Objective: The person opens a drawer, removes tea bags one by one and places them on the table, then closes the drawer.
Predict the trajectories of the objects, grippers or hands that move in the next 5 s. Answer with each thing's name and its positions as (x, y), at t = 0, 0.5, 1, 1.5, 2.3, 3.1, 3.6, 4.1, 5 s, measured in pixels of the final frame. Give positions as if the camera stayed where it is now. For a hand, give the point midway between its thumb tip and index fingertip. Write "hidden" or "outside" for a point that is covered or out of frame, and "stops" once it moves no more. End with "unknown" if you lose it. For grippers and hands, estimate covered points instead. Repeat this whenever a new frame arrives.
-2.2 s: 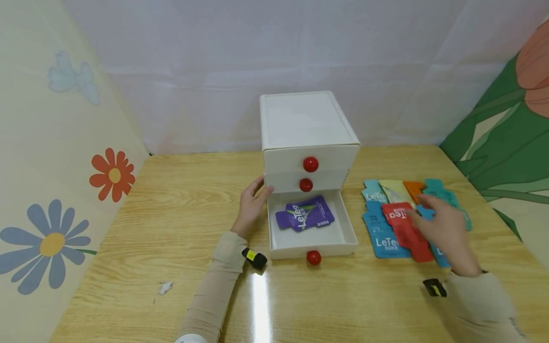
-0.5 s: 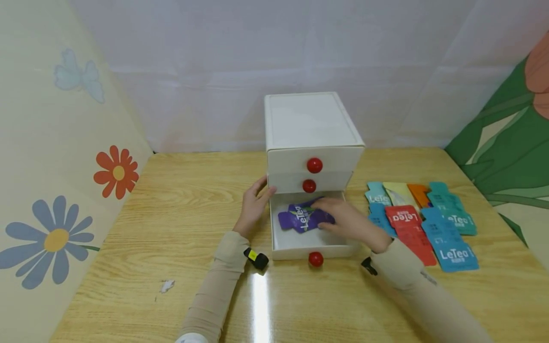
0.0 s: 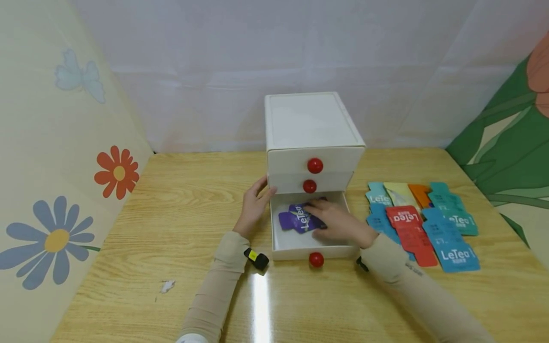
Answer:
purple tea packet: (307, 217) (307, 218) (307, 218) (308, 220) (312, 223) (317, 224) (320, 224) (329, 221) (359, 217)
right hand: (320, 221) (320, 223) (321, 220) (324, 221) (328, 225) (330, 228) (332, 227) (340, 224) (372, 222)

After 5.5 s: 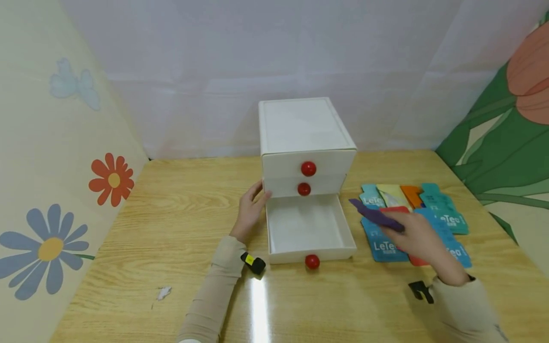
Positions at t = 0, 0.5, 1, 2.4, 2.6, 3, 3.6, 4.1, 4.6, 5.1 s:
purple tea packet: (380, 218) (401, 219) (431, 220) hidden (454, 224) (460, 236) stops
right hand: (391, 227) (415, 230) (446, 232) unknown

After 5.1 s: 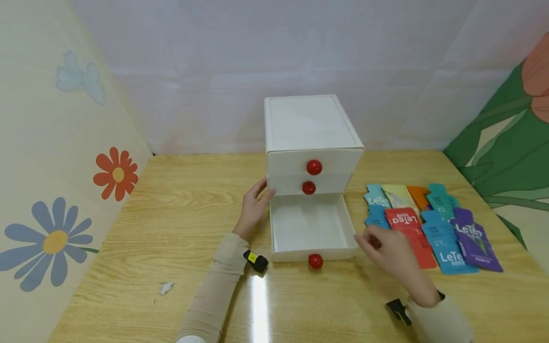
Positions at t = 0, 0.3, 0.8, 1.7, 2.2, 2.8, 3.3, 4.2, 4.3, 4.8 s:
white drawer with red knob: (314, 237) (314, 237) (314, 237) (314, 237) (313, 234) (313, 230) (311, 228) stops
right hand: (369, 242) (359, 247) (339, 255) (321, 268) (320, 261) (319, 257) (320, 255) (321, 253) (321, 253) (318, 248)

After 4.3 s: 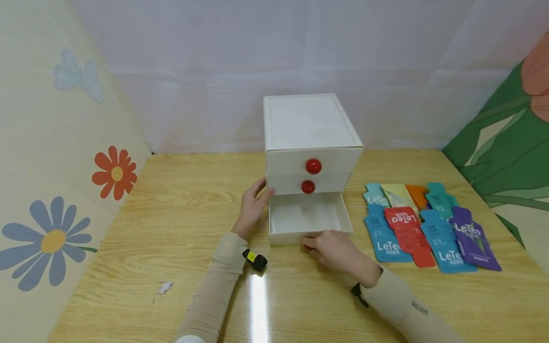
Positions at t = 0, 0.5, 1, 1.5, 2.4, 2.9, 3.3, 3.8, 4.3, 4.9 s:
white drawer with red knob: (311, 225) (310, 224) (311, 219) (310, 218) (309, 213) (308, 212) (307, 209) (306, 207) (306, 205) (305, 201)
right hand: (320, 252) (318, 247) (319, 240) (318, 240) (316, 233) (318, 231) (317, 226) (317, 222) (314, 217) (311, 209)

